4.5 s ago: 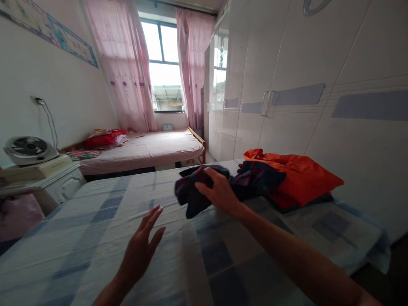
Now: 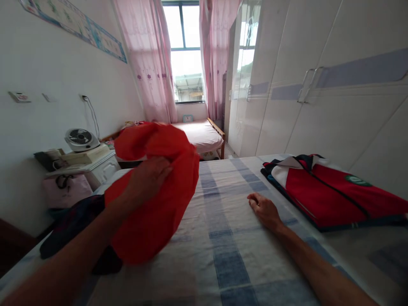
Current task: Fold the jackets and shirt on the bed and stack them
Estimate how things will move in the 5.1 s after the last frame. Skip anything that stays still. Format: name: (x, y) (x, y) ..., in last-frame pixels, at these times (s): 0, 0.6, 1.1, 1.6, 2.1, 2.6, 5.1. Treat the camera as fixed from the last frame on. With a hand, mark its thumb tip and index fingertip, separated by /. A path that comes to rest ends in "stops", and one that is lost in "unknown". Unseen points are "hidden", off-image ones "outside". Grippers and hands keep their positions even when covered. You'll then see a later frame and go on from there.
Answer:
orange jacket: (156, 191) (175, 221) (143, 225) (103, 230) (155, 168) stops
red, white and black jacket: (331, 191) (331, 191) (331, 191) (331, 191) (316, 192) (229, 188) hidden
left hand: (168, 161)/(165, 173) (178, 209)/(182, 199) unknown
right hand: (252, 201)/(248, 201) (252, 202)/(248, 201) (251, 203)/(248, 202) (331, 177)/(343, 172) (342, 180)/(341, 183) (228, 184)/(231, 189) (266, 200)/(262, 199)

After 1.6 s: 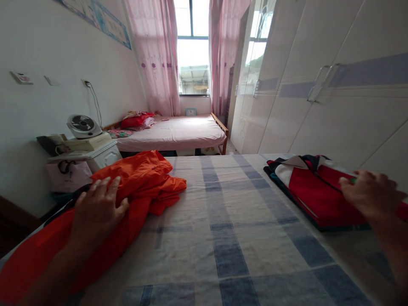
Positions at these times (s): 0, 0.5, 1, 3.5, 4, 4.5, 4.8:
orange jacket: (108, 212) (161, 156) stops
red, white and black jacket: (325, 189) (323, 191) (248, 176) hidden (119, 196) (124, 192) (123, 190)
left hand: (128, 196)/(128, 178) (189, 223)/(203, 211) (205, 221)/(206, 200) unknown
right hand: (338, 178)/(350, 174) (348, 182)/(347, 184) (236, 176)/(238, 181) (268, 196)/(264, 195) stops

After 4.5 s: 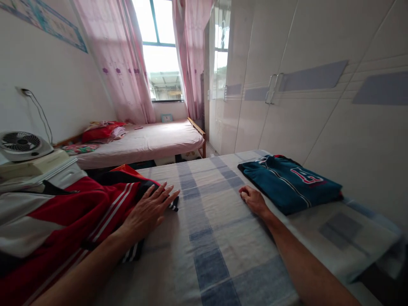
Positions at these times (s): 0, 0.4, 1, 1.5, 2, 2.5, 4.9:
red, white and black jacket: (70, 225) (75, 221) (74, 227) (48, 243) stops
teal varsity jacket: (290, 181) (290, 181) (287, 181) (227, 167) (206, 206) (168, 214) hidden
black jacket with red print: hidden hidden (293, 184) (293, 184) (293, 184) (293, 184) (285, 181)
left hand: (162, 208)/(179, 193) (136, 200)/(139, 209) (141, 211)/(149, 202) (165, 213)/(166, 196) (185, 206)/(183, 209) (135, 157)/(137, 166) (159, 259)/(173, 250)
right hand: (243, 193)/(239, 192) (243, 192)/(239, 193) (284, 180)/(288, 183) (230, 151)/(233, 158) (228, 179)/(227, 182) (245, 192)/(244, 193) (298, 186)/(299, 188)

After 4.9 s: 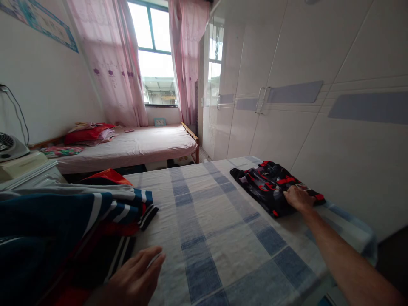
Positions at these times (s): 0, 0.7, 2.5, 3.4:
black jacket with red print: (274, 187) (213, 197) (127, 211) (159, 236)
left hand: (149, 272)/(164, 261) (170, 250)/(174, 227) (103, 106)/(101, 140) (186, 276)/(172, 225)
right hand: (286, 191)/(287, 193) (216, 163)/(216, 170) (239, 204)/(238, 197) (243, 205)/(239, 199)

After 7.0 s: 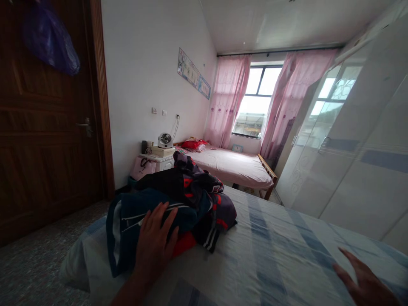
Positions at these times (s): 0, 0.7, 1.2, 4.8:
teal varsity jacket: (150, 219) (152, 219) (155, 212) (203, 197)
black jacket with red print: (191, 185) (199, 179) hidden (322, 283)
left hand: (174, 226)/(177, 211) (169, 235)/(175, 222) (188, 232)/(194, 219) (248, 229)/(241, 234)
right hand: (320, 248)/(317, 233) (232, 166)/(230, 164) unknown

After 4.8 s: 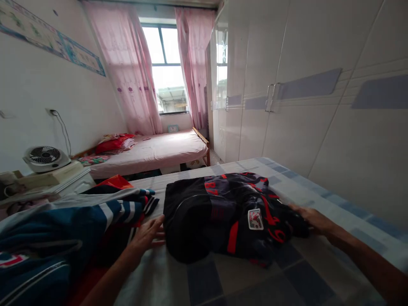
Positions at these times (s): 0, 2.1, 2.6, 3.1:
black jacket with red print: (229, 214) (218, 240) (215, 158) (219, 211)
left hand: (167, 216)/(166, 223) (149, 193)/(148, 193) (129, 142)/(131, 140) (158, 235)/(156, 236)
right hand: (285, 207)/(288, 215) (269, 165)/(268, 166) unknown

